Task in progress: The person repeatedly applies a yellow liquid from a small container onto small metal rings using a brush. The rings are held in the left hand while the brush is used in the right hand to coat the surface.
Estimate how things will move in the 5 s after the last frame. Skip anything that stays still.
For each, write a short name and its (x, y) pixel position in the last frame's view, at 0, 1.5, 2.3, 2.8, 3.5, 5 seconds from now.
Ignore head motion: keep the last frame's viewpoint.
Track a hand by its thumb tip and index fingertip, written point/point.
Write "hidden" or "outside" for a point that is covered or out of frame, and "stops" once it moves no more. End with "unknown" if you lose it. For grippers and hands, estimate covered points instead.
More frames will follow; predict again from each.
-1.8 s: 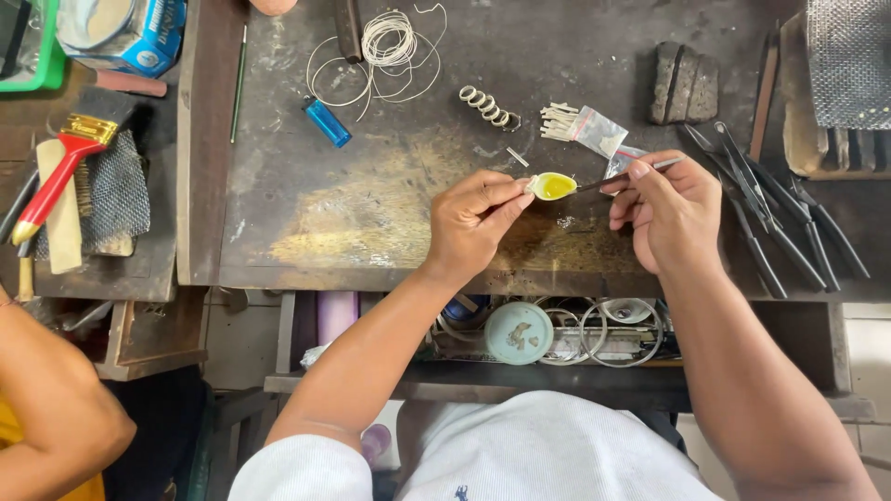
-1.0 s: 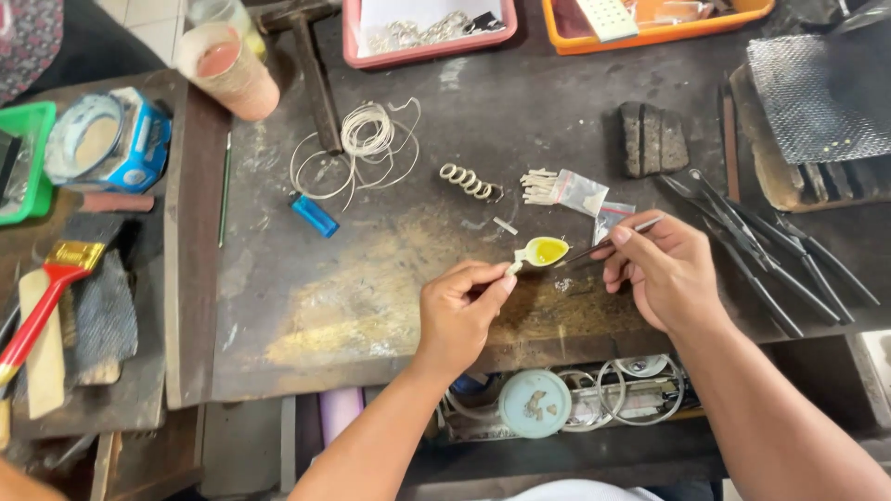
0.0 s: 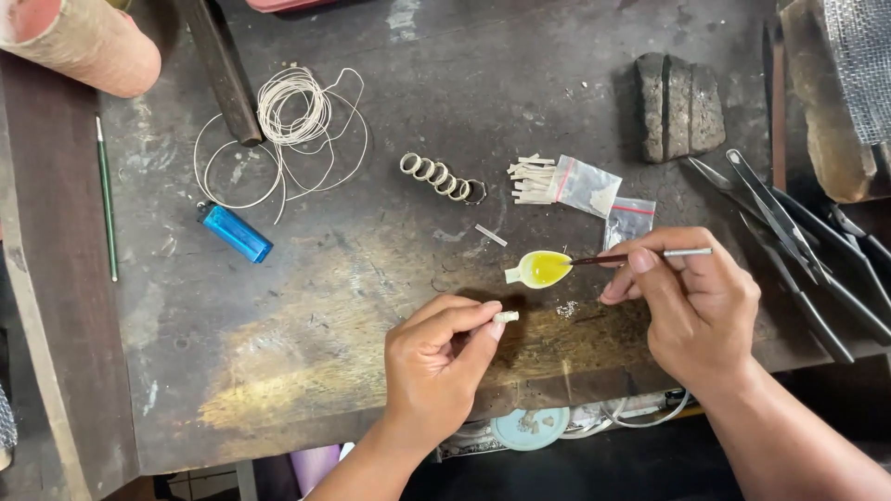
thin brown brush with silver end: (635, 257) (625, 300) (601, 314) (603, 316) (627, 269) (603, 319)
left hand: (498, 323)/(503, 310) (503, 321)/(505, 319) (501, 322)/(503, 331) stops
right hand: (639, 251)/(628, 253) (635, 297)/(623, 297) (605, 315)/(594, 307) (606, 315)/(597, 306) (627, 262)/(626, 257) (603, 316)/(599, 309)

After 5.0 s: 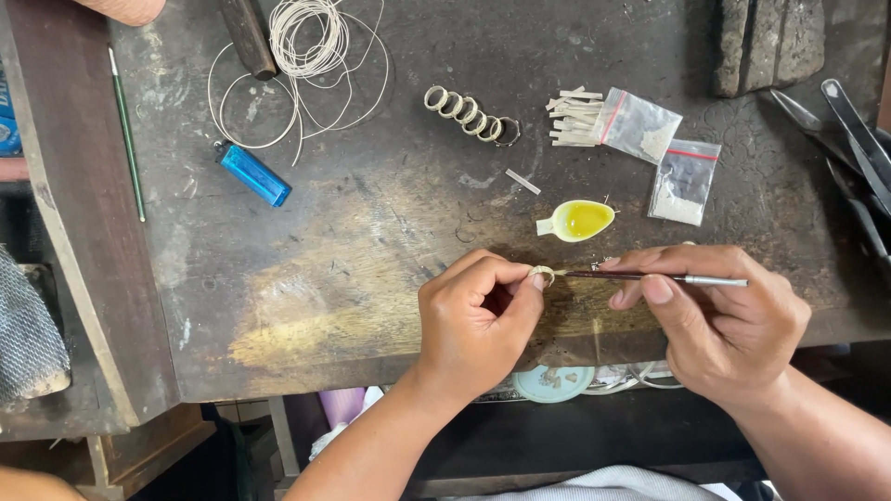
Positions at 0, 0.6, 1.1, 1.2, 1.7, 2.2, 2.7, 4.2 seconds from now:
small silver ring: (542, 276) (548, 281) (551, 291) (550, 291) (550, 289) (551, 296) stops
thin brown brush with silver end: (650, 277) (701, 247) (685, 236) (683, 236) (693, 231) (690, 250) (650, 270) (646, 269)
left hand: (534, 274)/(532, 282) (540, 279)/(542, 272) (541, 285)/(554, 269) (541, 285)/(554, 269) (539, 282)/(549, 274) (543, 291)/(550, 284) (537, 296)/(546, 298) (538, 294)/(542, 300)
right hand: (651, 273)/(645, 266) (693, 241)/(685, 231) (680, 223)/(672, 225) (676, 226)/(669, 230) (686, 219)/(676, 221) (698, 240)/(687, 244) (663, 272)/(647, 261) (659, 270)/(649, 258)

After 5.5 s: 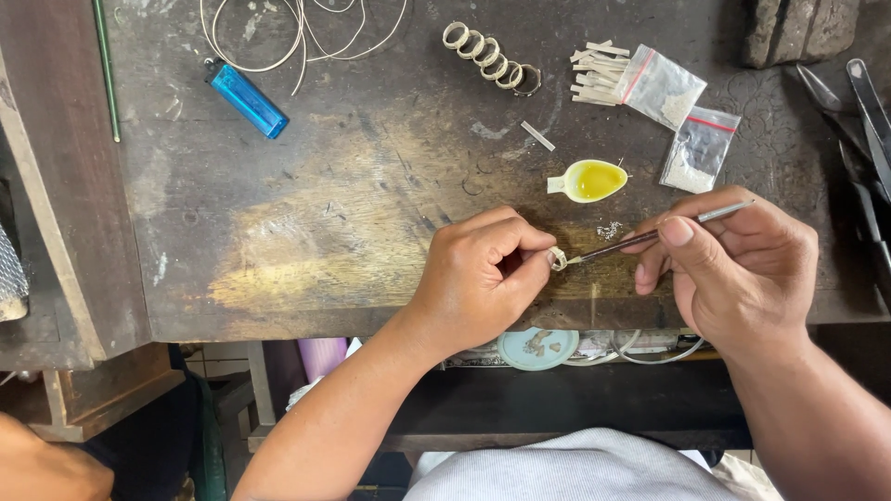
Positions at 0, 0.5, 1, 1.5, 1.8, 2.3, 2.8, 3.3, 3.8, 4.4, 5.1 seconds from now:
thin brown brush with silver end: (659, 232) (665, 231) (700, 204) (700, 203) (688, 221) (660, 229) (657, 230) (662, 230) (701, 203) (697, 206) (660, 234)
right hand: (667, 226)/(660, 229) (677, 223)/(670, 229) (695, 187)/(695, 197) (696, 186)/(695, 198) (699, 211)/(688, 211) (670, 227)/(655, 220) (666, 229)/(656, 223) (672, 227)/(657, 223) (696, 192)/(692, 198) (689, 194)/(685, 197) (670, 233)/(655, 226)

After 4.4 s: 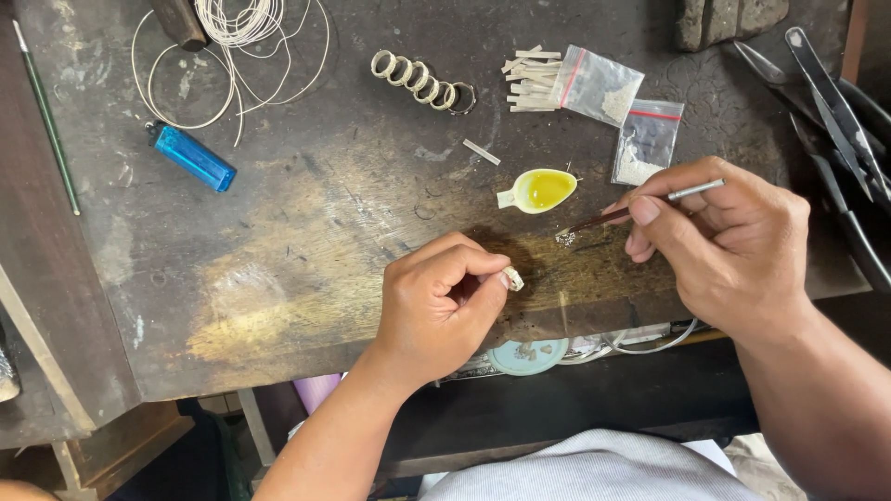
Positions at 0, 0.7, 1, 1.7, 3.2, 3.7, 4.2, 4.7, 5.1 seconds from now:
thin brown brush with silver end: (645, 207) (608, 243) (604, 243) (607, 245) (611, 247) (613, 247) (639, 215) (625, 228) (619, 228)
right hand: (635, 196)/(632, 199) (616, 242)/(604, 234) (612, 244)/(600, 236) (613, 244)/(602, 236) (619, 252)/(609, 241) (623, 253)/(611, 239) (648, 212)/(643, 210) (632, 216)/(633, 222) (629, 214)/(631, 226)

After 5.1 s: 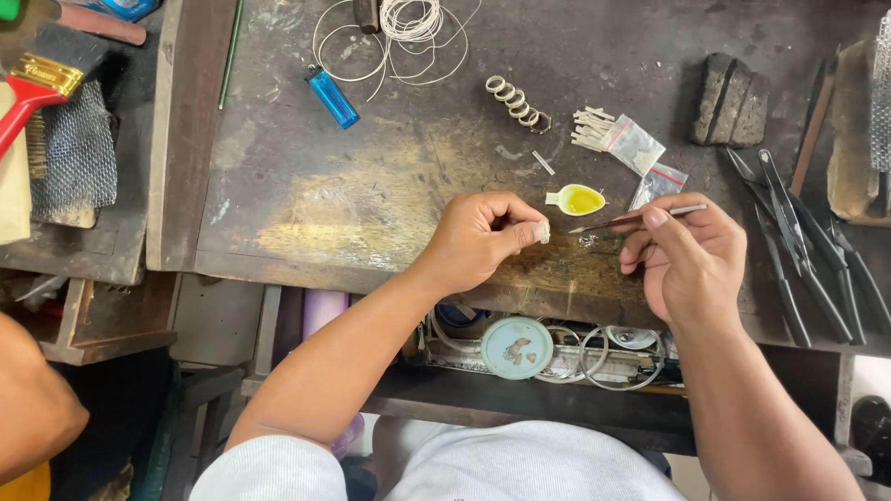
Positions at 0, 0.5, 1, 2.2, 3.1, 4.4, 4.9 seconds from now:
small silver ring: (543, 232) (525, 209) (531, 213) (560, 383) (582, 429) (558, 225) (556, 221)
thin brown brush with silver end: (638, 218) (634, 214) (636, 215) (624, 382) (633, 412) (710, 212) (670, 197)
left hand: (543, 229)/(544, 232) (523, 210)/(522, 215) (529, 211)/(526, 220) (560, 402)/(548, 383) (570, 453)/(577, 445) (552, 221)/(565, 206) (550, 215)/(554, 210)
right hand: (647, 208)/(645, 219) (645, 204)/(642, 213) (647, 205)/(641, 213) (593, 390)/(574, 377) (580, 415)/(574, 418) (709, 201)/(666, 198) (658, 193)/(657, 191)

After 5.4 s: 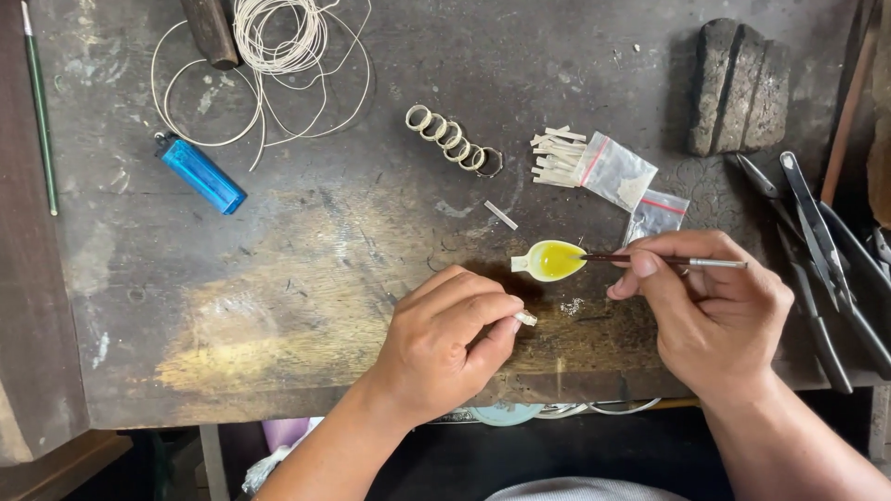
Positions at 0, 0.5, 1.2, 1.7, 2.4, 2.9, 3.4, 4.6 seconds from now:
small silver ring: (526, 317) (522, 322) (525, 339) (529, 343) stops
thin brown brush with silver end: (657, 260) (658, 260) (646, 313) (623, 314) (625, 314) (664, 273) (659, 273) (625, 316)
left hand: (515, 308)/(517, 309) (510, 305)/(518, 312) (517, 318)/(526, 325) (523, 324)/(532, 330) stops
right hand: (637, 251)/(637, 251) (639, 249)/(639, 252) (643, 312)/(634, 311) (617, 314)/(626, 350) (616, 316)/(618, 339) (648, 269)/(645, 266) (638, 266)/(641, 260) (609, 318)/(605, 312)

